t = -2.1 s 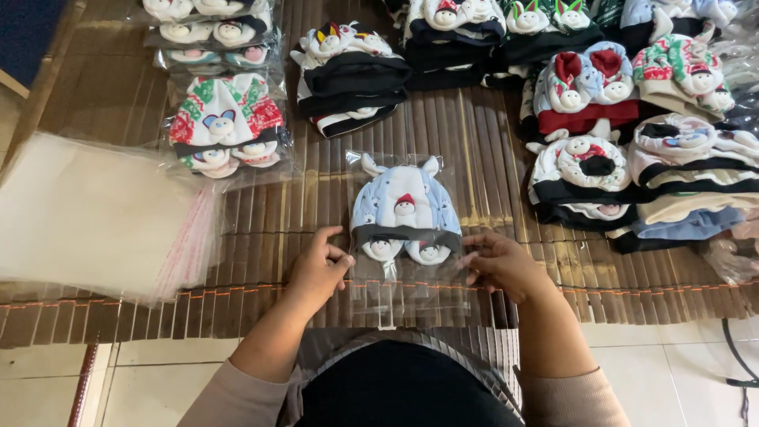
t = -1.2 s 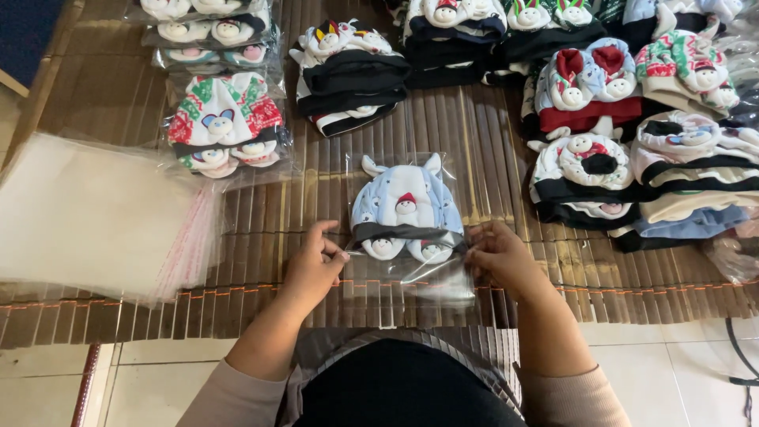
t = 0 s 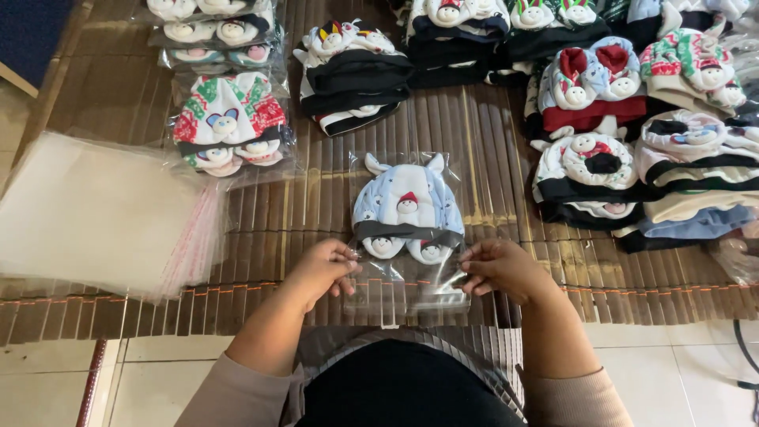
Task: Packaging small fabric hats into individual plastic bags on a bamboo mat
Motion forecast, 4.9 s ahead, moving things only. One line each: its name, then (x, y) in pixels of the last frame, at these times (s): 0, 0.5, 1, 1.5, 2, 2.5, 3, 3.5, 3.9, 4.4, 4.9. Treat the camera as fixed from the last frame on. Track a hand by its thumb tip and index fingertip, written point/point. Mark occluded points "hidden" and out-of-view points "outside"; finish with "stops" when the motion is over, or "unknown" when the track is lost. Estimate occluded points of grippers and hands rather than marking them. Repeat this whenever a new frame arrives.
left hand: (353, 265)/(353, 259) (350, 242)/(339, 224) (355, 245)/(361, 229) (353, 245)/(353, 232) (347, 218)/(344, 191) (405, 198)/(405, 158) (405, 198)/(404, 162) stops
right hand: (464, 268)/(464, 260) (475, 245)/(478, 240) (466, 253)/(470, 247) (466, 254)/(469, 254) (472, 209)/(476, 197) (412, 192)/(411, 160) (410, 193)/(408, 164) stops

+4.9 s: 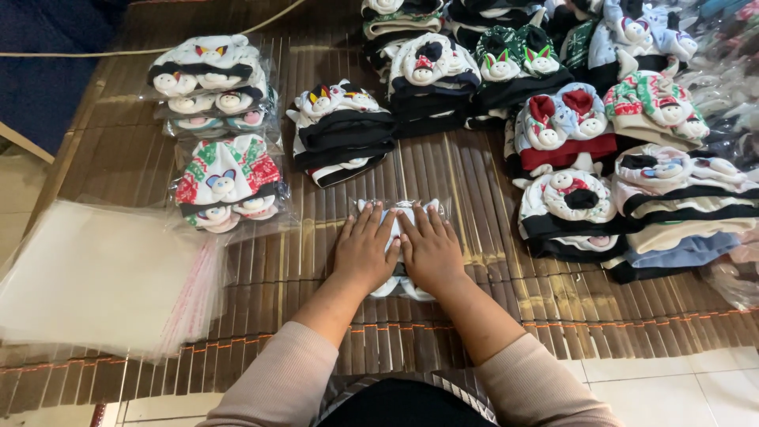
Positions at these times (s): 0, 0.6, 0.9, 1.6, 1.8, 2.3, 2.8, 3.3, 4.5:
light blue hat set in clear bag: (400, 249) (401, 248) (402, 249) (395, 248) (396, 251) (381, 262) (219, 161) (212, 170) (212, 170)
left hand: (398, 243)/(393, 209) (399, 243)/(385, 206) (398, 242)/(384, 208) (337, 249)/(308, 230) (351, 276)/(327, 267) (342, 269)/(338, 249) (164, 164)/(169, 156) (320, 201)/(303, 154) (346, 118)/(351, 105)
right hand: (403, 238)/(400, 212) (406, 240)/(402, 211) (404, 240)/(399, 214) (394, 308)/(384, 252) (392, 302)/(385, 259) (416, 327)/(413, 282) (431, 319)/(432, 282) (431, 317)/(432, 282) (430, 321)/(428, 287)

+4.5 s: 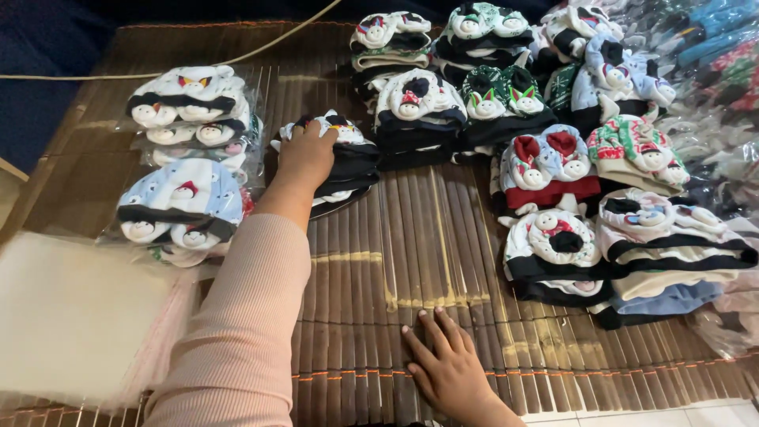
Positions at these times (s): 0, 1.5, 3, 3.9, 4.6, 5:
white bunny hat with black brim: (328, 149) (392, 343) (379, 346) (376, 338) (376, 247) (375, 291)
white bunny bootie: (304, 132) (371, 321) (277, 302) (286, 321) stops
white bunny bootie: (344, 128) (384, 272) (457, 294) (469, 317) stops
left hand: (325, 149)/(331, 136) (367, 362)/(385, 332) (284, 326)/(291, 310) (340, 359)/(348, 347) (300, 269)/(303, 241) (332, 310)/(340, 306)
right hand: (409, 366)/(407, 328) (405, 290)/(409, 272) (467, 315)/(460, 289) (438, 360)/(418, 328) (467, 268)/(445, 238) (430, 312)/(415, 297)

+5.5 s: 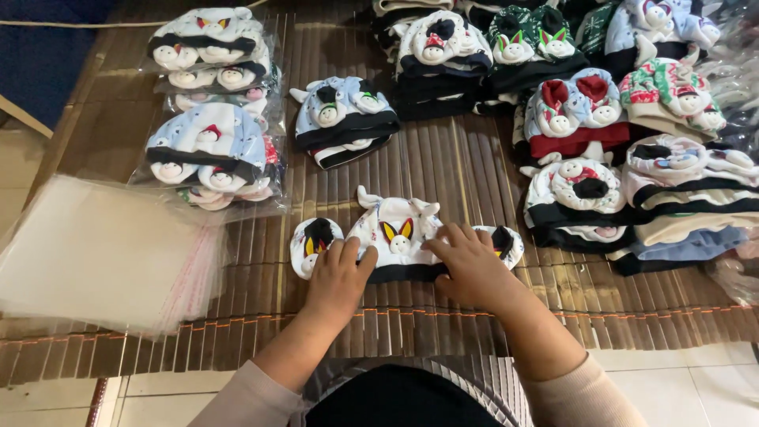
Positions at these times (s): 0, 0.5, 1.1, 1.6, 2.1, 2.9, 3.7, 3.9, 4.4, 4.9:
white bunny hat with black brim: (400, 241) (402, 238) (400, 238) (403, 236) (410, 229) (411, 227) (406, 232) (407, 232) (409, 234) (402, 227)
white bunny bootie: (315, 247) (315, 247) (315, 247) (315, 247) (315, 247) (315, 247) (310, 251) (318, 243) (358, 215) (415, 256)
white bunny bootie: (499, 247) (499, 247) (497, 244) (515, 241) (413, 253) (447, 256) (413, 275) stops
left hand: (362, 252)/(370, 250) (378, 266)/(389, 252) (387, 266)/(392, 248) (401, 246)/(404, 244) (405, 228)/(408, 220) (405, 241)/(410, 240) (365, 256)/(367, 254) (362, 257)/(364, 252) (377, 268)/(377, 251) (376, 240)/(368, 239)
right hand: (445, 284)/(432, 251) (439, 273)/(404, 240) (460, 284)/(467, 240) (506, 252)/(502, 241) (400, 282)/(390, 278) (432, 263)/(432, 260) (320, 283)/(311, 249) (317, 286)/(308, 235) (374, 220)/(372, 203) (423, 273)/(418, 249)

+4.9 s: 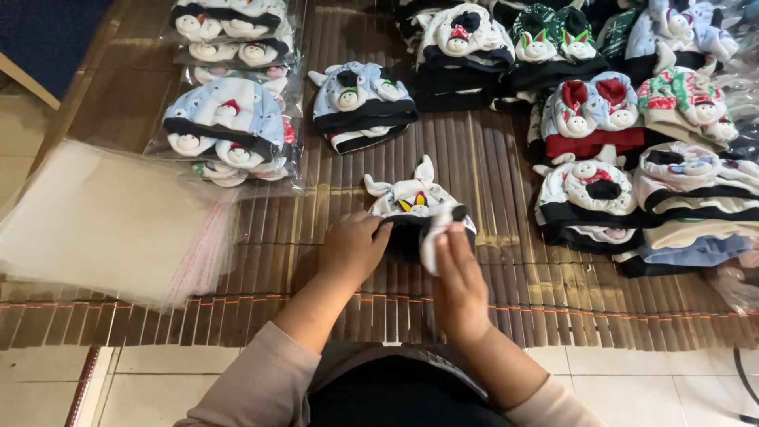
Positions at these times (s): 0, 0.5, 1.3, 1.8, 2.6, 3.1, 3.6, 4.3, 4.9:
white bunny hat with black brim: (417, 216) (417, 214) (417, 217) (409, 222) (405, 226) (404, 226) (406, 228) (403, 221) (402, 216)
white bunny bootie: (438, 241) (407, 241) (388, 261) (388, 261) (388, 261) (388, 261) (388, 261) (399, 262) hidden
left hand: (390, 227)/(381, 226) (388, 226)/(382, 200) (373, 245)/(391, 221) (368, 257)/(394, 234) (372, 265)/(388, 248) (369, 264)/(379, 250) (375, 242)/(343, 242) (403, 237)/(394, 209) (248, 239)/(211, 219)
right hand: (439, 261)/(437, 236) (391, 263)/(386, 241) (448, 265)/(441, 252) (446, 265)/(451, 229) (430, 275)/(428, 238) (431, 273)/(430, 237) (437, 247)/(466, 243) (411, 245)/(420, 214) (406, 255)/(402, 226)

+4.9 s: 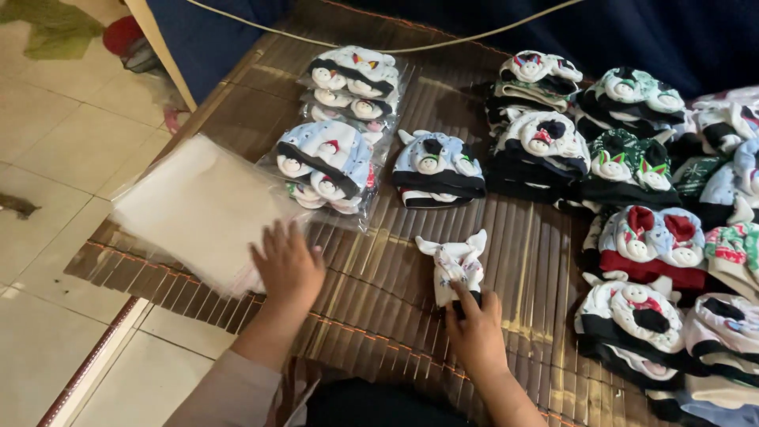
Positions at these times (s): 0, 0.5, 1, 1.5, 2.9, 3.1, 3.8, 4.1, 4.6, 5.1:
white bunny hat with black brim: (458, 273) (466, 290) (523, 305) (575, 331) (498, 362) (483, 369) (508, 379) (504, 378) (494, 335) (478, 312)
white bunny bootie: hidden (461, 334) (525, 348) (579, 377) hidden hidden hidden hidden hidden hidden
clear plastic bag: hidden (215, 211) (333, 256) (461, 289) (442, 256) (443, 257) (450, 254) (452, 254) (456, 269) (462, 278)
left hand: (315, 249)/(291, 223) (250, 271)/(246, 271) (368, 278)/(371, 264) (479, 340)/(487, 342) (441, 311)/(443, 307) (433, 312)/(438, 306) (450, 310)/(452, 304) (447, 307)/(453, 298) (447, 303)/(453, 300) (479, 321)/(495, 305)
right hand: (451, 311)/(455, 282) (463, 314)/(469, 288) (539, 324)/(544, 301) (593, 356)/(601, 332) (528, 407)/(528, 379) (514, 401)/(507, 378) (542, 407)/(526, 377) (535, 402)/(516, 370) (502, 369)/(505, 337) (470, 362)/(494, 338)

